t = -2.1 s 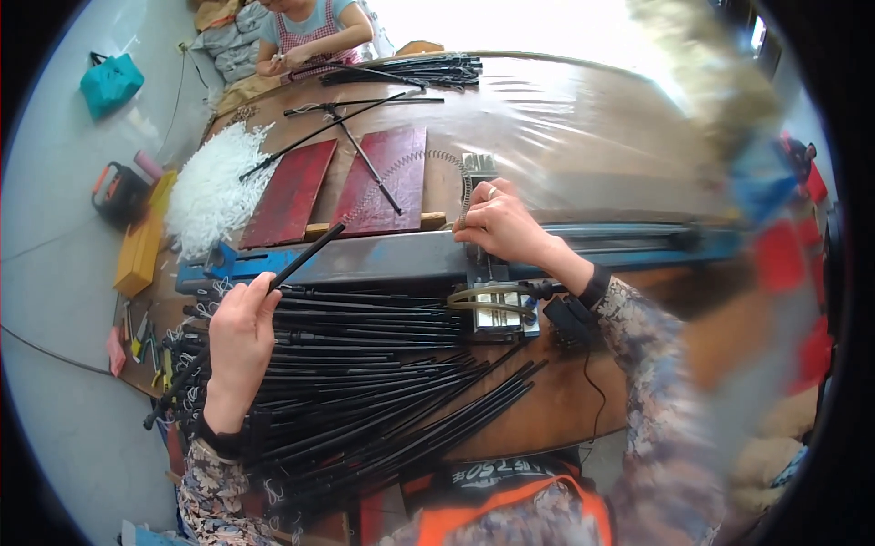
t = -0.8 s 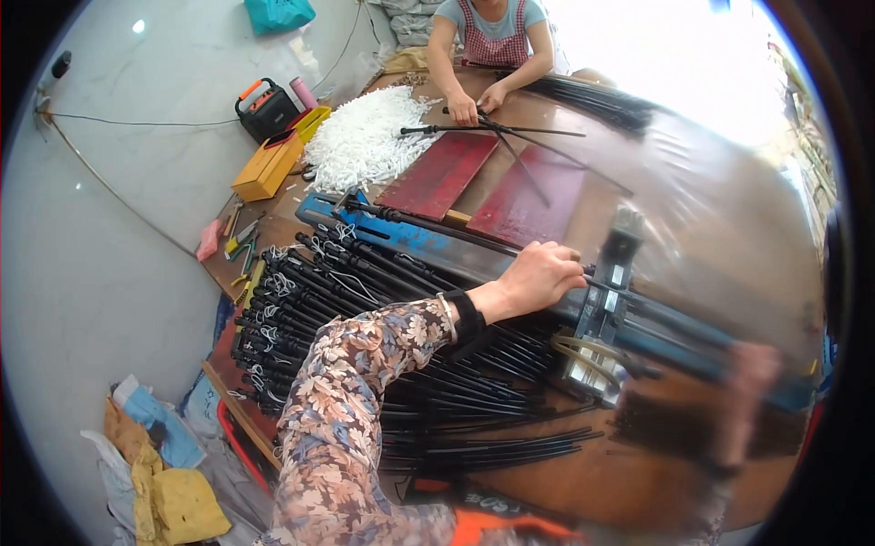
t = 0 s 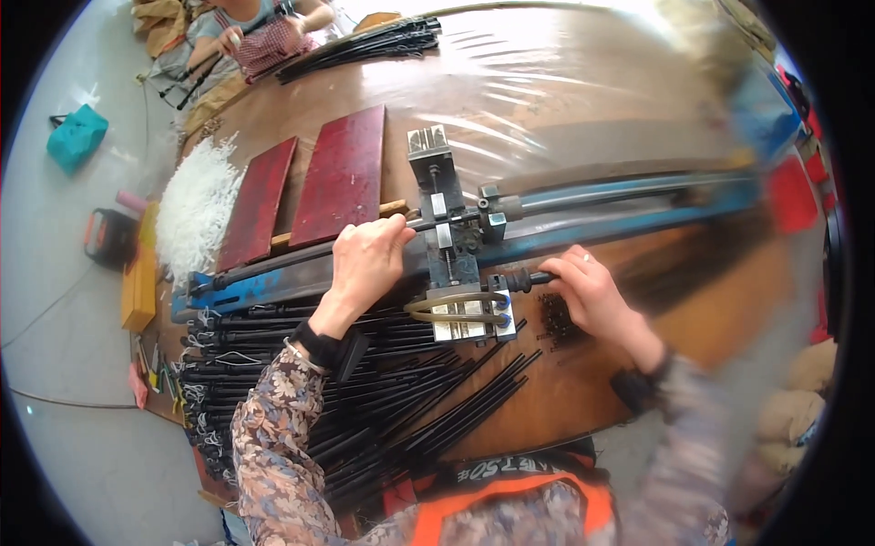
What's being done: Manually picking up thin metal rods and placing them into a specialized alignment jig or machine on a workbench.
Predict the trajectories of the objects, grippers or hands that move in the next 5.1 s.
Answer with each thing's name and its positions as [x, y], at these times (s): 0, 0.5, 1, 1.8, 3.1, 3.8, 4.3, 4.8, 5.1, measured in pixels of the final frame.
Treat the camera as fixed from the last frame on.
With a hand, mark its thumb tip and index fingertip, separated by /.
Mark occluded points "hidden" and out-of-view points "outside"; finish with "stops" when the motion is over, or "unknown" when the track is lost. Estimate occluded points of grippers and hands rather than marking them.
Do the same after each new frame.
black umbrella shaft: [332, 247] [300, 209] hidden hidden hidden [375, 114] stops
black umbrella shaft: hidden hidden hidden hidden [496, 383] [462, 361] [444, 337] [375, 302] [484, 442]
long thin coil spring: hidden hidden hidden hidden hidden [656, 287] [634, 299] [586, 133] [561, 128]
black valve lever: [537, 278] [644, 243] stops
left hand: [411, 233]/[396, 241] [344, 232]/[340, 222] [422, 369]/[400, 361] [383, 389]/[363, 375] [551, 355]/[561, 342] [506, 327]/[526, 304] [458, 306]/[501, 279] [362, 308]/[370, 256] [439, 392]/[437, 360]
right hand: [554, 290]/[547, 265] [559, 332]/[559, 312] [566, 309]/[572, 309] [570, 316]/[577, 316] [599, 329]/[613, 297] [656, 281]/[670, 263] [611, 315]/[627, 283] [594, 225]/[589, 217] [574, 222]/[571, 214]

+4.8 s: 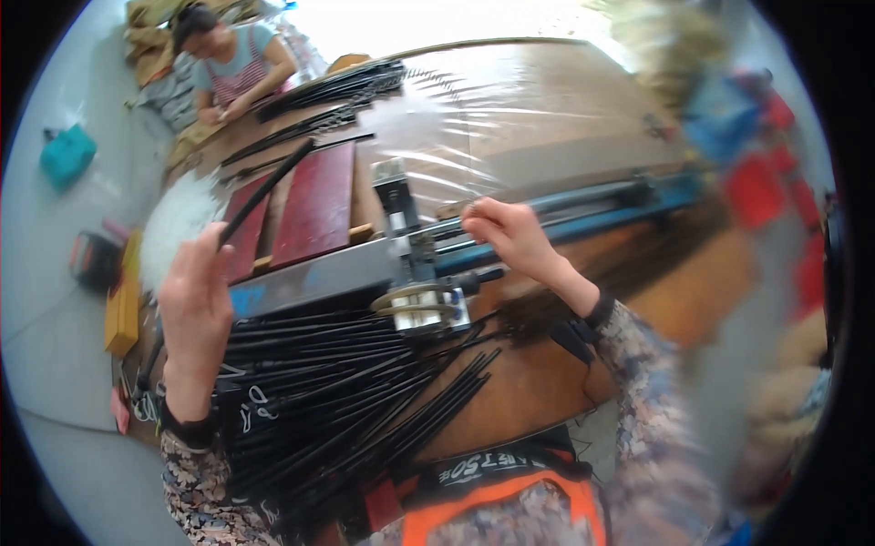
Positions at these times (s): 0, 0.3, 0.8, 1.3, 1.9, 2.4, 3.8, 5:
black umbrella shaft: [212, 248] [235, 349] [260, 339] [331, 259] [336, 263] [343, 258] [322, 142] [322, 142]
black umbrella shaft: hidden hidden hidden hidden hidden hidden [406, 349] [360, 270]
long thin coil spring: [403, 141] [397, 142] [459, 162] hidden hidden hidden hidden hidden
sliding metal carriage of the jig: [640, 191] [640, 191] [640, 191] [606, 165] [531, 184] [666, 157] stops
black valve lever: [485, 277] [485, 277] [485, 277] [485, 277] [485, 277] [535, 237] [541, 246] [541, 246]
left hand: [218, 258]/[216, 229] [276, 332]/[270, 305] [321, 286]/[317, 263] [428, 219]/[416, 225] [419, 222]/[407, 229] [419, 222]/[409, 222] [543, 320]/[542, 312] [447, 257]/[485, 222]
right hand: [470, 225]/[466, 218] [452, 224]/[452, 217] [552, 173]/[554, 175] [598, 167]/[599, 169] [568, 245]/[561, 226] [542, 256]/[534, 235] [593, 293]/[580, 276] [600, 228]/[600, 220]

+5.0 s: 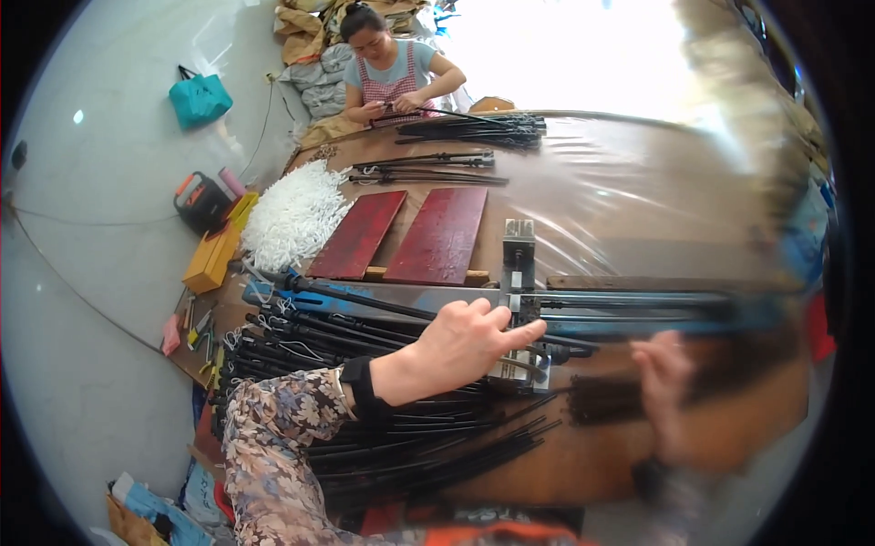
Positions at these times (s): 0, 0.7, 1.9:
black umbrella shaft: [424, 314] [328, 273] [388, 286]
long thin coil spring: [649, 348] [549, 240] hidden
sliding metal carriage of the jig: [725, 307] [725, 307] [695, 302]
left hand: [497, 333]/[539, 316] [362, 272]/[359, 260] [485, 294]/[472, 293]
right hand: [632, 353]/[635, 346] [616, 310]/[610, 298] [684, 294]/[686, 293]

